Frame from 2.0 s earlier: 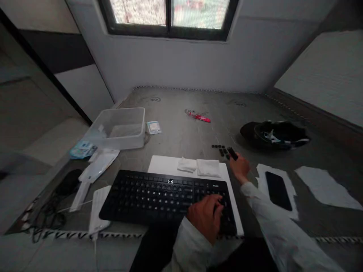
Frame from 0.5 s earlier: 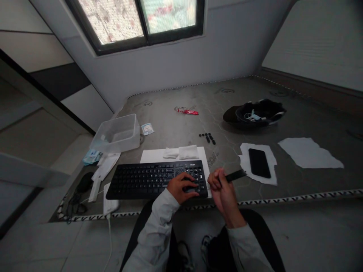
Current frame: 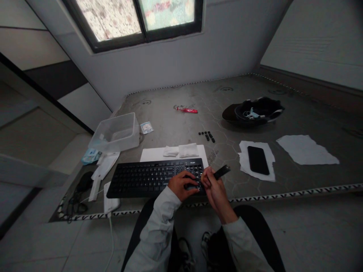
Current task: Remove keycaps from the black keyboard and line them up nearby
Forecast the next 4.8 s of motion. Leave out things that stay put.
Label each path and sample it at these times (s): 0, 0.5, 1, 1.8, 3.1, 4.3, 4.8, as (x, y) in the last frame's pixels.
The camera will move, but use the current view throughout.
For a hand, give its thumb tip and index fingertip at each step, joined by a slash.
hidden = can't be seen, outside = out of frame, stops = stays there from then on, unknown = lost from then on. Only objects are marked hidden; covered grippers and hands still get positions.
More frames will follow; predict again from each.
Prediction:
black keycap prying tool: (221, 172) (212, 172) (214, 173) (210, 172) (214, 190) (212, 197) (210, 191)
right hand: (210, 168)/(205, 176) (199, 170)/(198, 178) (202, 169)/(200, 178) (198, 170)/(197, 178) (199, 184)/(200, 194) (197, 186)/(196, 195) unknown

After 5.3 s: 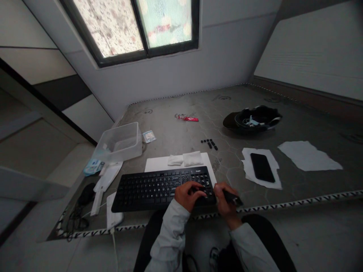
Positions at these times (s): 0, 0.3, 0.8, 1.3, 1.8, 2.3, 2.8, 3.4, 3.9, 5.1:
black keycap prying tool: (218, 197) (217, 194) (211, 198) (211, 198) (212, 194) (212, 191) (212, 191) (231, 164) (223, 156) (214, 147)
black keycap: hidden hidden hidden hidden (200, 182) (200, 182) (200, 183) (221, 161) (216, 156) hidden
left hand: (207, 193)/(201, 188) (203, 190)/(197, 185) (200, 189)/(194, 183) (199, 187)/(196, 183) (198, 185)/(199, 181) (197, 186)/(199, 182) (198, 186)/(199, 183) (198, 186)/(200, 184) (200, 188)/(202, 186) (200, 188)/(202, 186)

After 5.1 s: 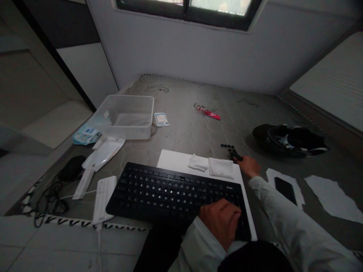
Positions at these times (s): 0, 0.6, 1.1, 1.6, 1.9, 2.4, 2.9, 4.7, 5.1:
black keycap prying tool: (237, 156) (248, 150) (292, 186) (298, 196) (280, 188) (276, 192) (263, 195) (286, 217) (249, 207)
left hand: (238, 215)/(240, 214) (237, 214)/(240, 214) (231, 205)/(231, 200) (234, 208)/(232, 197) (236, 210)/(231, 198) (237, 211)/(230, 198) (230, 208)/(229, 199) (225, 198)/(229, 193) (223, 196)/(224, 192)
right hand: (234, 159)/(240, 161) (245, 153)/(245, 155) (278, 171)/(263, 175) (282, 185)/(269, 192) (266, 178)/(255, 187) (261, 182)/(250, 192) (247, 186)/(238, 196) (258, 199)/(253, 207) (233, 201)/(228, 192)

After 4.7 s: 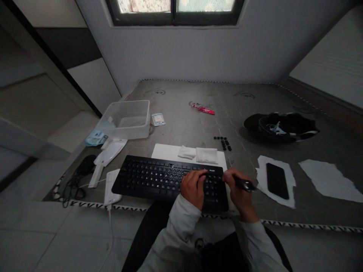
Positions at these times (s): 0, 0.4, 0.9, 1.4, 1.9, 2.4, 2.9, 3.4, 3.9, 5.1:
black keycap prying tool: (244, 184) (221, 182) (221, 181) (222, 181) (221, 181) (221, 181) (221, 180) (221, 180) (242, 160) hidden
black keycap: hidden hidden (205, 173) (205, 173) (204, 173) (204, 174) (204, 173) (205, 173) (225, 152) hidden
right hand: (223, 173)/(222, 181) (208, 178)/(206, 172) (210, 177)/(207, 173) (210, 177)/(208, 174) (211, 177)/(207, 173) (211, 178)/(208, 176) (211, 177)/(208, 175) (209, 176)/(207, 174) (228, 156)/(230, 156) unknown

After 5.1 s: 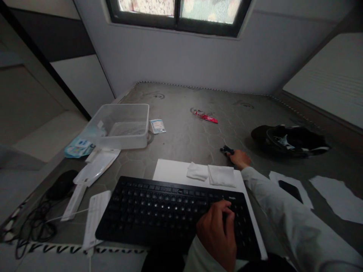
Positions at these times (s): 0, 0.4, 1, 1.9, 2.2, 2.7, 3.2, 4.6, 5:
black keycap prying tool: hidden hidden (230, 148) (319, 211) (308, 220) (299, 220) (276, 208) (303, 258) (278, 245)
left hand: (227, 213)/(231, 207) (228, 213)/(232, 207) (229, 213)/(232, 208) (228, 218)/(232, 210) (227, 223)/(238, 219) (226, 223)/(238, 222) (225, 223)/(236, 221) (236, 224)/(237, 224) (232, 217)/(236, 217)

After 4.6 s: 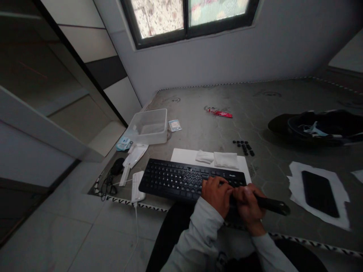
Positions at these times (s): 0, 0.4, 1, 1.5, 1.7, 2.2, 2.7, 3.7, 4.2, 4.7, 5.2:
black keycap prying tool: (270, 205) (255, 199) (238, 192) (238, 192) (238, 192) (241, 191) stops
left hand: (230, 191)/(232, 191) (226, 184)/(230, 186) (220, 180)/(222, 179) (219, 179)/(222, 178) (220, 179)/(223, 178) stops

